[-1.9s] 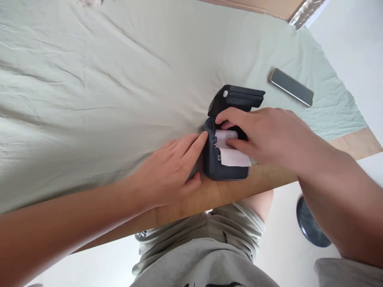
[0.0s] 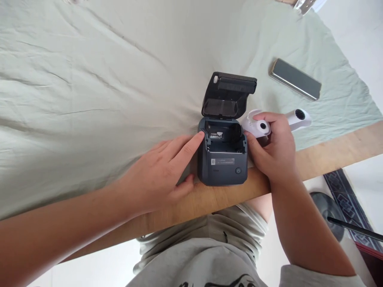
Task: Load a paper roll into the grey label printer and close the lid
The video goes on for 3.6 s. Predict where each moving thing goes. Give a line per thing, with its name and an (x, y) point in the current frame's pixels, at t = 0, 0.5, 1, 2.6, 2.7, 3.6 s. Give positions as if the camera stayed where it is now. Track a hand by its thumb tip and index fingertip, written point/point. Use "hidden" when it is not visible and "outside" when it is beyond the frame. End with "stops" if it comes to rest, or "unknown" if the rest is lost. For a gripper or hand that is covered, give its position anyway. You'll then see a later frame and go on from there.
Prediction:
white paper roll with narrow core: (256, 128) (256, 128) (262, 127) (228, 162) stops
left hand: (186, 166)/(206, 134) (187, 167)/(208, 134) (189, 167)/(205, 135) (189, 170)/(218, 160) (188, 168)/(215, 146) (181, 169)/(205, 139)
right hand: (246, 136)/(250, 120) (246, 138)/(248, 117) (250, 133)/(272, 105) (237, 140)/(238, 120) (234, 138)/(233, 118) (242, 142)/(232, 131)

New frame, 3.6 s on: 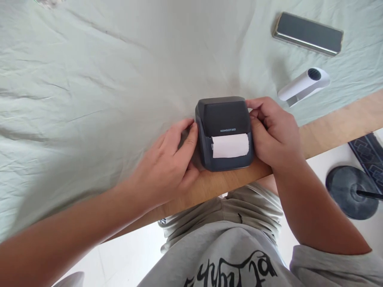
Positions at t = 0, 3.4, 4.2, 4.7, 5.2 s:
white paper roll with wide core: (304, 85) (262, 113) (226, 128) (230, 134) (236, 144)
left hand: (185, 157)/(204, 123) (193, 158)/(202, 127) (191, 156)/(207, 123) (192, 156)/(225, 146) (191, 157)/(224, 139)
right hand: (245, 120)/(233, 110) (257, 121)/(242, 95) (235, 137)/(228, 139) (242, 105)/(239, 47) (248, 143)/(231, 111)

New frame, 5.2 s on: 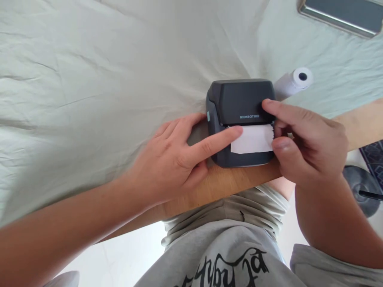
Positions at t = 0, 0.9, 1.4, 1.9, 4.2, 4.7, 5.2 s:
grey label printer: (241, 123) (240, 123) (243, 127) (232, 129) (233, 132) stops
white paper roll with wide core: (252, 139) (251, 141) (251, 141) (251, 141) hidden (374, 68) (328, 70)
left hand: (197, 152)/(237, 132) (200, 153)/(210, 108) (217, 164)/(212, 116) (220, 173)/(205, 118) (220, 171)/(205, 116) (217, 168)/(202, 116) (215, 168)/(206, 113)
right hand: (271, 138)/(257, 95) (267, 129)/(259, 112) (270, 132)/(251, 121) (267, 131)/(242, 118) unknown

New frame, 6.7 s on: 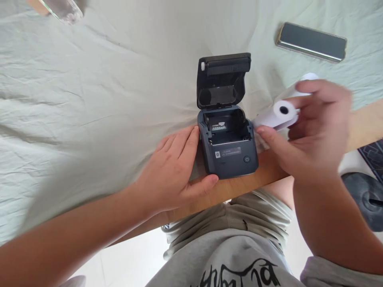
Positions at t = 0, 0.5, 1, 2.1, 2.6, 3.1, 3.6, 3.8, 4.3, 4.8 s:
white paper roll with narrow core: (275, 116) (227, 120) (224, 134) (232, 151) stops
left hand: (210, 173)/(204, 126) (214, 174)/(202, 128) (213, 175)/(210, 126) (209, 175)/(224, 145) (213, 175)/(209, 122) (214, 175)/(209, 127) (215, 172)/(204, 124) (217, 175)/(207, 124) (209, 173)/(205, 132) (211, 172)/(208, 133)
right hand: (254, 133)/(286, 87) (228, 121)/(225, 125) (231, 143)/(234, 152) (232, 126)/(226, 108) (240, 125)/(232, 107) (240, 137)/(234, 106) unknown

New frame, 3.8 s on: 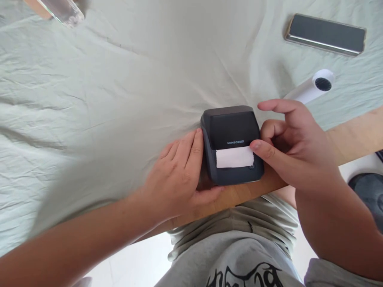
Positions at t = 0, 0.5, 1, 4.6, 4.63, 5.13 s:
white paper roll with wide core: (310, 88) (310, 88) (310, 88) (312, 96) (312, 96) (319, 94)
left hand: (221, 181)/(211, 128) (213, 178)/(209, 136) (215, 177)/(212, 137) (220, 183)/(211, 135) stops
right hand: (242, 143)/(252, 111) (244, 135)/(248, 111) (239, 145)/(248, 103) unknown

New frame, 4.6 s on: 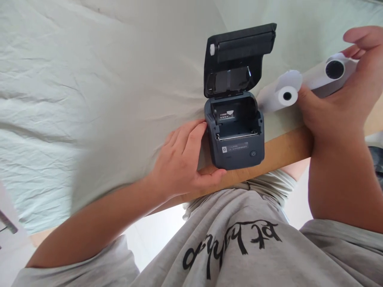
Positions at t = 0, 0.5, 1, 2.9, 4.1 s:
white paper roll with wide core: (325, 75) (331, 74) (273, 116) (241, 146) (242, 147)
left hand: (223, 167)/(214, 123) (221, 167)/(213, 124) (223, 168)/(213, 125) (219, 166)/(227, 150) (229, 171)/(212, 115)
right hand: (285, 89)/(328, 40) (287, 87)/(320, 69) (263, 130)/(280, 117) (275, 130)/(274, 117) (267, 129)/(251, 129)

